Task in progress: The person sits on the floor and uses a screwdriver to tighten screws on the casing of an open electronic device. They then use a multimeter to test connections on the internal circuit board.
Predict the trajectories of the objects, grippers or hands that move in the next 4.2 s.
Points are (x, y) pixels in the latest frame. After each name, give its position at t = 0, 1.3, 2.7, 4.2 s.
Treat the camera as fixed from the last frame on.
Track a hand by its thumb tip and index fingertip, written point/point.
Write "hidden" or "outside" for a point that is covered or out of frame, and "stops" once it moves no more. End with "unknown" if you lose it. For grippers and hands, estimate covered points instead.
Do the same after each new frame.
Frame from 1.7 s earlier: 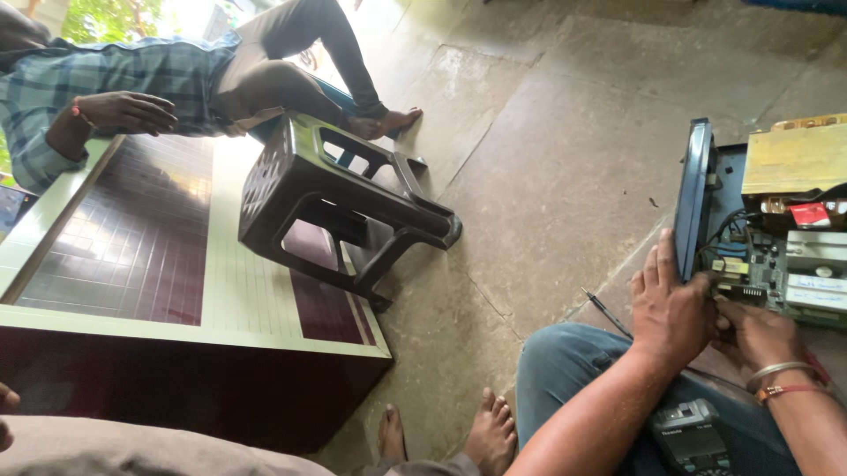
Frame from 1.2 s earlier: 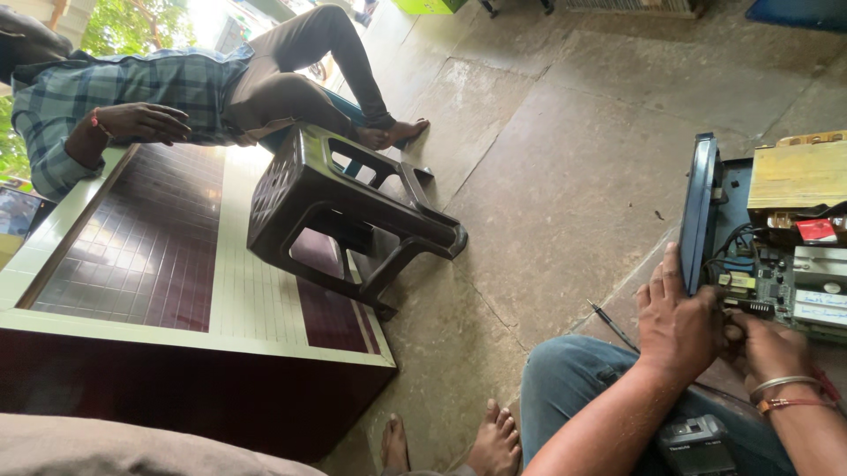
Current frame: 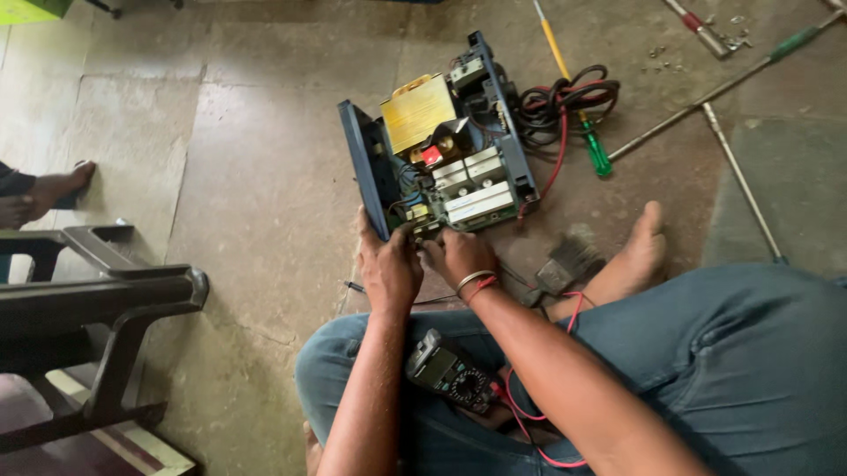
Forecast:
left hand: (410, 245)/(410, 222) (407, 241)/(405, 225) (382, 242)/(371, 232) (400, 233)/(402, 211)
right hand: (424, 243)/(437, 248) (419, 238)/(436, 242) (425, 246)/(422, 236) (418, 224)/(418, 229)

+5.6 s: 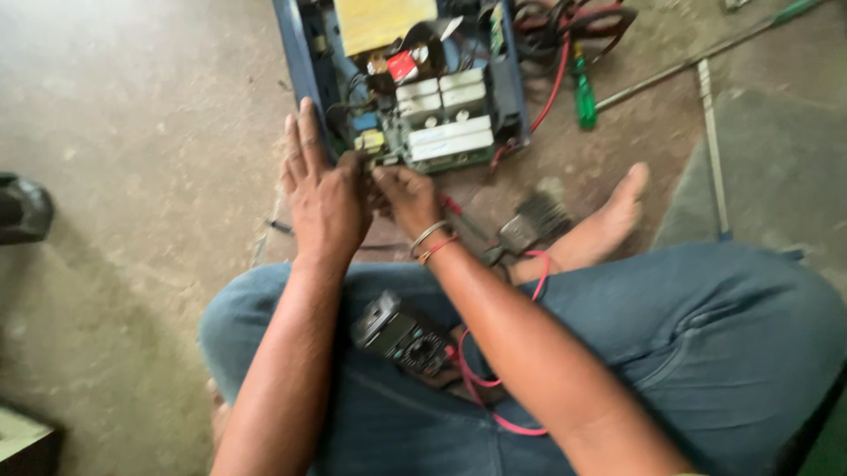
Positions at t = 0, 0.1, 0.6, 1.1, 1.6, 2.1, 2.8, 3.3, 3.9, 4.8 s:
thin wire bundle with small connector: (369, 168) (370, 171) (372, 168) (373, 167) (370, 173) (384, 174) (377, 197) (375, 197) (370, 195) (364, 192)
left hand: (365, 176)/(362, 161) (365, 173)/(363, 157) (364, 172)/(364, 159) (365, 172)/(363, 162) (354, 181)/(360, 144) (363, 214)/(359, 202) (381, 235)/(371, 209) (381, 231)/(371, 203) (365, 223)/(364, 199) (366, 213)/(365, 196)
right hand: (379, 172)/(372, 177) (379, 173)/(371, 180) (384, 174)/(378, 181) (385, 170)/(380, 182) (383, 175)/(378, 176) (382, 179)/(390, 181) (384, 206)/(389, 204) (385, 201)/(390, 195) (384, 198)/(381, 186) (367, 201)/(374, 198)

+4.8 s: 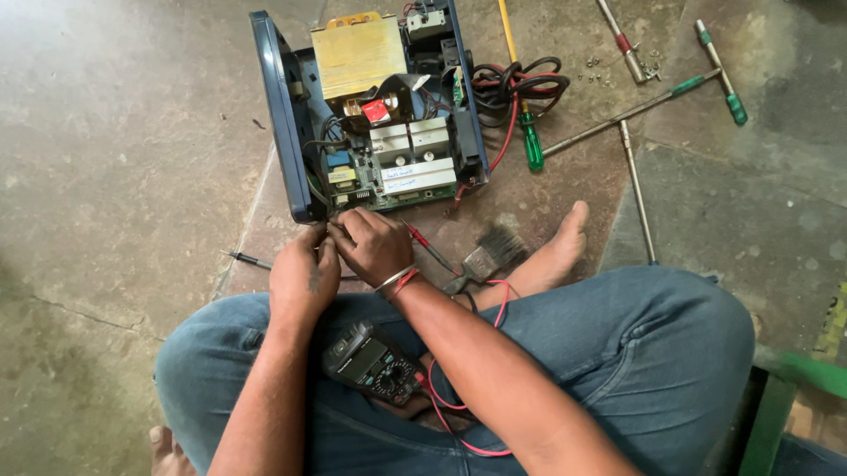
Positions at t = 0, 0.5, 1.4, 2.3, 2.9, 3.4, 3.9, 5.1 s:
left hand: (330, 239)/(327, 225) (336, 248)/(325, 232) (340, 245)/(326, 219) (342, 243)/(332, 237) (340, 261)/(340, 230) (344, 254)/(341, 225) (342, 255)/(342, 237) (346, 261)/(337, 226)
right hand: (332, 227)/(339, 225) (330, 228)/(337, 229) (330, 222)/(344, 228) (341, 220)/(346, 219) (348, 238)/(350, 242) (349, 222)/(351, 218) stops

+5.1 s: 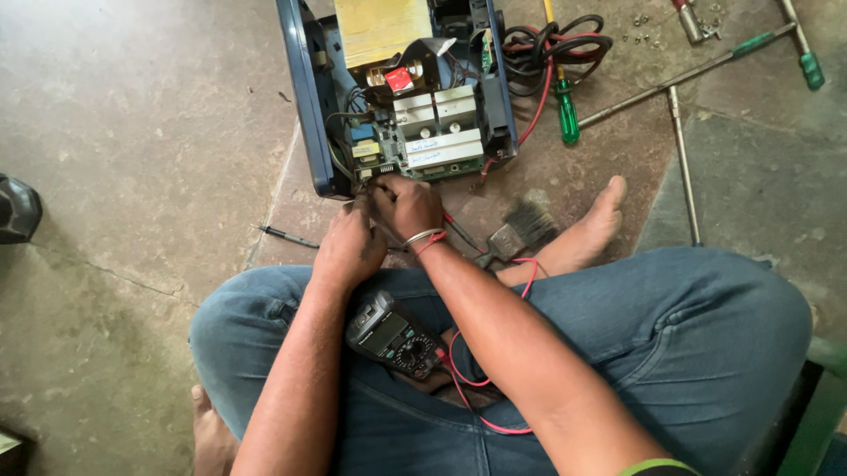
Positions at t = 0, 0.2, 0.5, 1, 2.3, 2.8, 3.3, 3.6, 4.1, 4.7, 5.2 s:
left hand: (373, 230)/(364, 195) (377, 226)/(367, 205) (376, 229)/(364, 205) (366, 235)/(355, 213) (375, 235)/(347, 194) (368, 229)/(347, 199) (374, 234)/(352, 193) (373, 238)/(348, 195) (378, 241)/(354, 197) stops
right hand: (374, 188)/(375, 181) (374, 187)/(374, 180) (369, 186)/(371, 183) (368, 188)/(369, 186) (364, 194)/(367, 189) (365, 195)/(367, 192) (370, 194)/(376, 194) stops

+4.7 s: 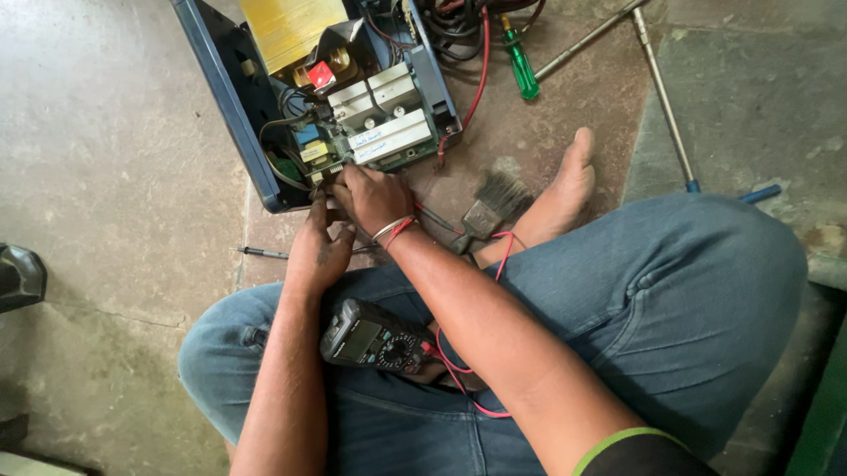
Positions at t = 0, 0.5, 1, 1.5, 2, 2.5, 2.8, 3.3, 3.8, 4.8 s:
thin wire bundle with small connector: (324, 186) (328, 188) (326, 181) (327, 179) (324, 184) (332, 179) (329, 177) (335, 174) (334, 176) (336, 159)
left hand: (349, 228)/(318, 187) (355, 226)/(322, 183) (350, 229)/(317, 183) (357, 235)/(318, 181) (359, 229)/(317, 182) (328, 200)/(317, 181) (334, 211)/(310, 156) (342, 205)/(319, 157) (342, 196)/(318, 162) (302, 193)/(302, 171)
right hand: (332, 185)/(345, 182) (336, 182)/(348, 181) (335, 179)/(346, 178) (335, 176)/(347, 177) (333, 176)/(347, 175) (340, 181)/(355, 176) (340, 181)/(354, 176) (345, 180)/(358, 175) (343, 180)/(356, 177) (478, 197)/(478, 165)

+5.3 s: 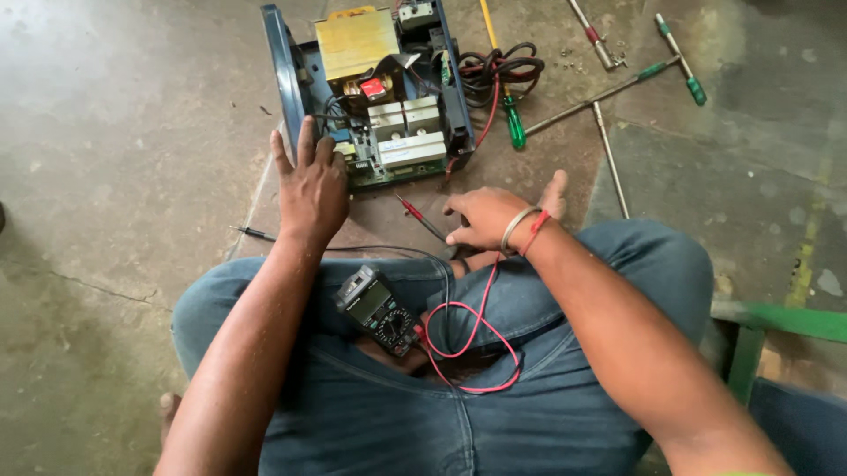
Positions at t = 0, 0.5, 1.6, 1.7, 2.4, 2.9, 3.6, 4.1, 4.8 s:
left hand: (336, 172)/(333, 164) (336, 172)/(336, 171) (335, 165)/(335, 165) (335, 167)/(334, 167) (348, 184)/(341, 173) (371, 221)/(362, 200) (375, 189)/(374, 190) (376, 184)/(371, 191) (361, 191)/(365, 194)
right hand: (450, 241)/(449, 210) (456, 236)/(455, 205) (445, 243)/(444, 215) (445, 241)/(444, 214) (426, 204)/(427, 199) (395, 179)/(393, 173) (394, 187)/(390, 182) (431, 193)/(438, 181) (430, 180)/(429, 185)

